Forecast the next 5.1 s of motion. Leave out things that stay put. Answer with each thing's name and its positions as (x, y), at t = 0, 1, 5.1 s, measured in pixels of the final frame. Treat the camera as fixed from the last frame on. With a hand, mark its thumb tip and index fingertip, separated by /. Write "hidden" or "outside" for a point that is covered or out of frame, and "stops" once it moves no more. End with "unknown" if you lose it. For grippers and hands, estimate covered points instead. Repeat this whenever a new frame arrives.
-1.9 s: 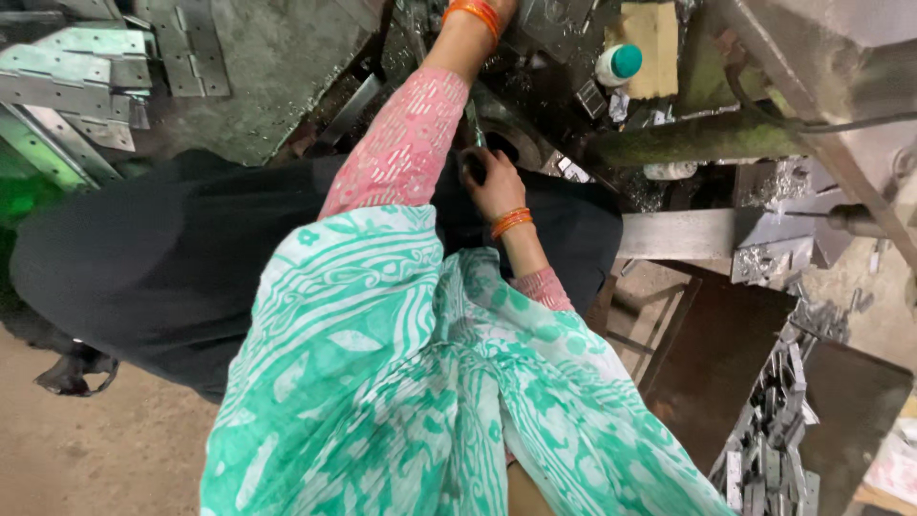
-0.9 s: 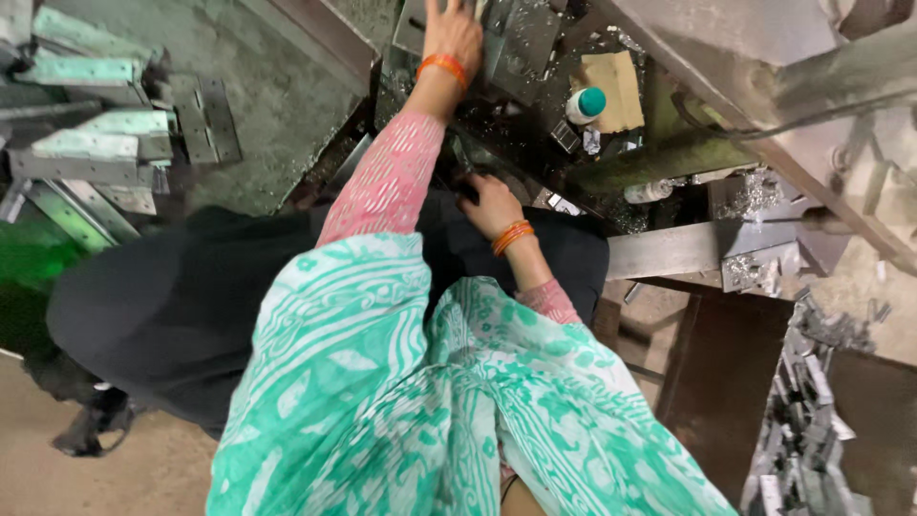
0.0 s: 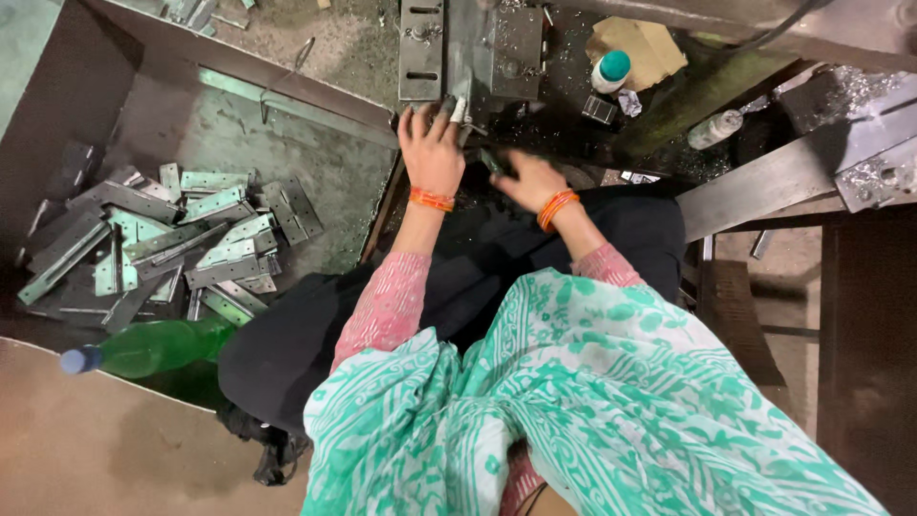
metal machine lever with black grip: (494, 163) (504, 132) (514, 172)
steel hinge with holes: (467, 64) (476, 66) (366, 188)
left hand: (457, 132)/(455, 114) (476, 121)/(471, 84) unknown
right hand: (493, 181)/(503, 153) (494, 142)/(489, 118) (516, 191)/(514, 166)

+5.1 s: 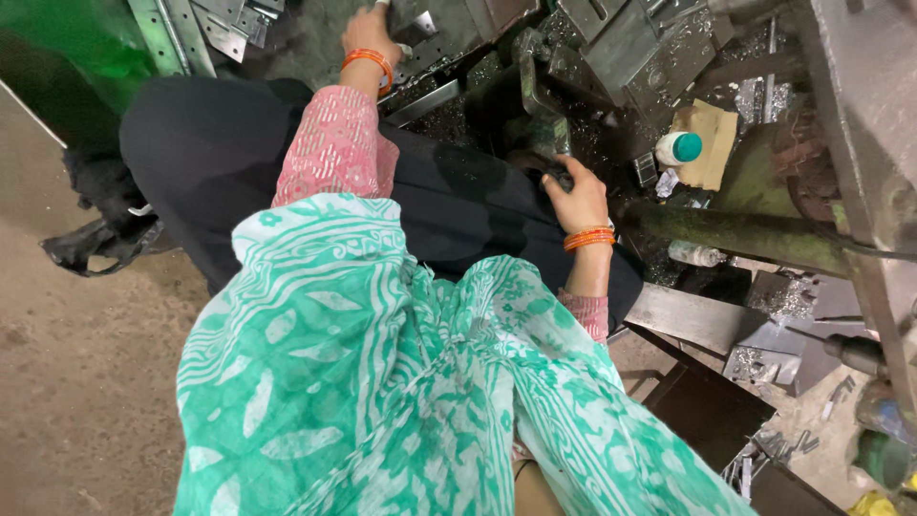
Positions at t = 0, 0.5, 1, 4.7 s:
steel hinge with holes: hidden outside (602, 51) (627, 35)
right hand: (545, 178)/(559, 156) (530, 182)/(543, 161) (524, 188)/(539, 167) (532, 175)/(547, 158)

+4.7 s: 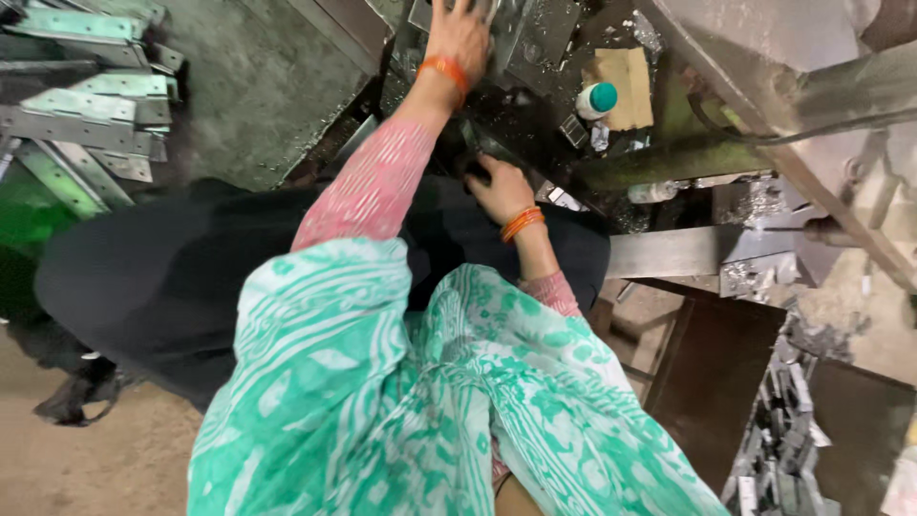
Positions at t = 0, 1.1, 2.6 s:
metal machine lever with black grip: (474, 161) (488, 176) (462, 183)
steel hinge with holes: (496, 20) (506, 63) (493, 20)
left hand: (488, 41)/(490, 16) (474, 42)/(478, 29) (471, 69)/(476, 40)
right hand: (464, 177)/(474, 156) (543, 63)/(551, 51) (446, 209)/(450, 180)

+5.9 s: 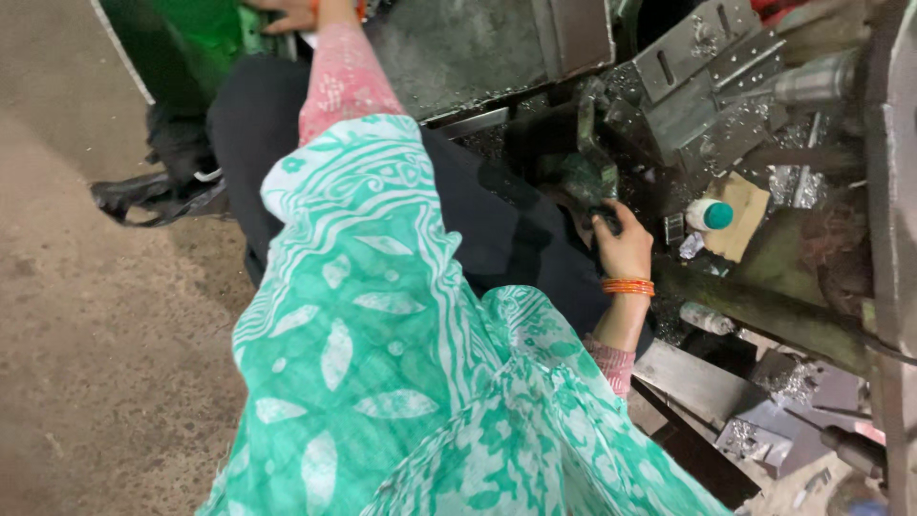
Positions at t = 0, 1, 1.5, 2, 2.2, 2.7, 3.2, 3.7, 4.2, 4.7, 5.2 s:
metal machine lever with black grip: (605, 205) (599, 209) (602, 207) (598, 201) (594, 198) (590, 181) (591, 178) (596, 184) (563, 204) (581, 197) (569, 212)
steel hinge with holes: hidden hidden hidden (419, 0) outside (577, 56) (665, 93) (681, 80) (688, 72) (685, 85) (681, 94)
right hand: (596, 219)/(609, 201) (587, 223)/(602, 206) (589, 223)/(604, 205) (582, 218)/(597, 201) (577, 215)/(591, 198) (562, 195)/(573, 181) (566, 187)/(576, 173) (567, 185)/(577, 172) (530, 208)/(543, 196) (555, 214)/(572, 200) (548, 228)/(563, 215)

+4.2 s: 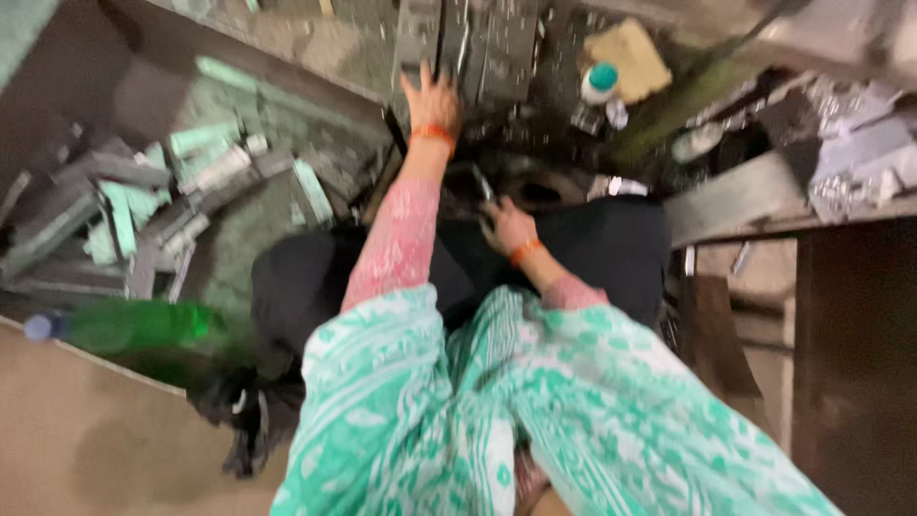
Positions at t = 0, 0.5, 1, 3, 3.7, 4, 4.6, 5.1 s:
metal machine lever with black grip: (486, 198) (493, 180) (499, 197) (503, 216) (495, 185) (496, 179) (519, 196) (519, 196)
steel hinge with holes: (461, 43) (474, 48) (480, 54) hidden (474, 81) (477, 65) (521, 74) (483, 76)
left hand: (457, 86)/(456, 58) (478, 85)/(466, 70) (478, 87)/(476, 68) unknown
right hand: (475, 223)/(475, 206) (495, 207)/(497, 186) (502, 220)/(504, 201) (499, 240)/(500, 214) (499, 204)/(499, 186) (492, 194)/(499, 172) (553, 89)/(561, 68) (497, 148)/(491, 121)

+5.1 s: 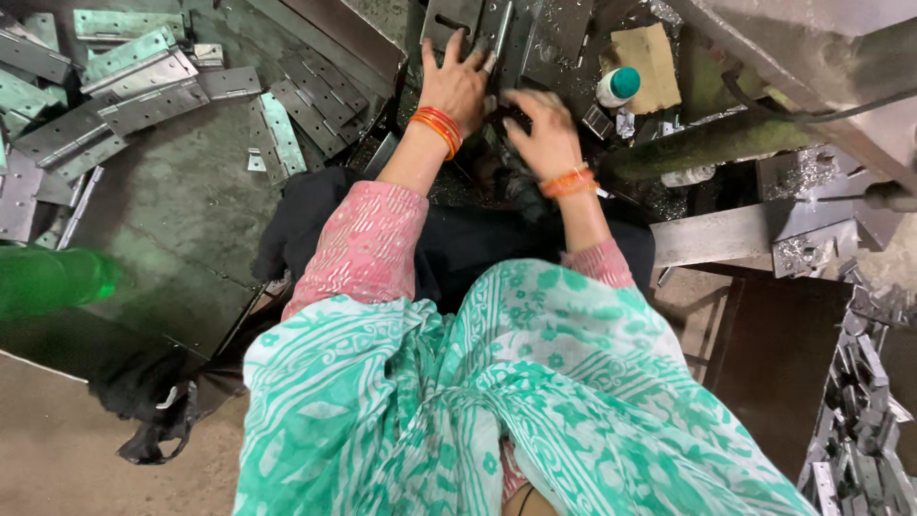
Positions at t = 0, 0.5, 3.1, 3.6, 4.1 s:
metal machine lever with black grip: (519, 183) (497, 193) (504, 168) (496, 191) (502, 152)
steel hinge with holes: (500, 36) (505, 33) (517, 15) hidden hidden
left hand: (492, 98)/(488, 55) (494, 76)/(501, 37) (510, 25)/(504, 21) unknown
right hand: (504, 126)/(505, 95) (486, 214)/(495, 190) (503, 189)/(509, 164) (484, 214)/(486, 186) (500, 170)/(506, 146)

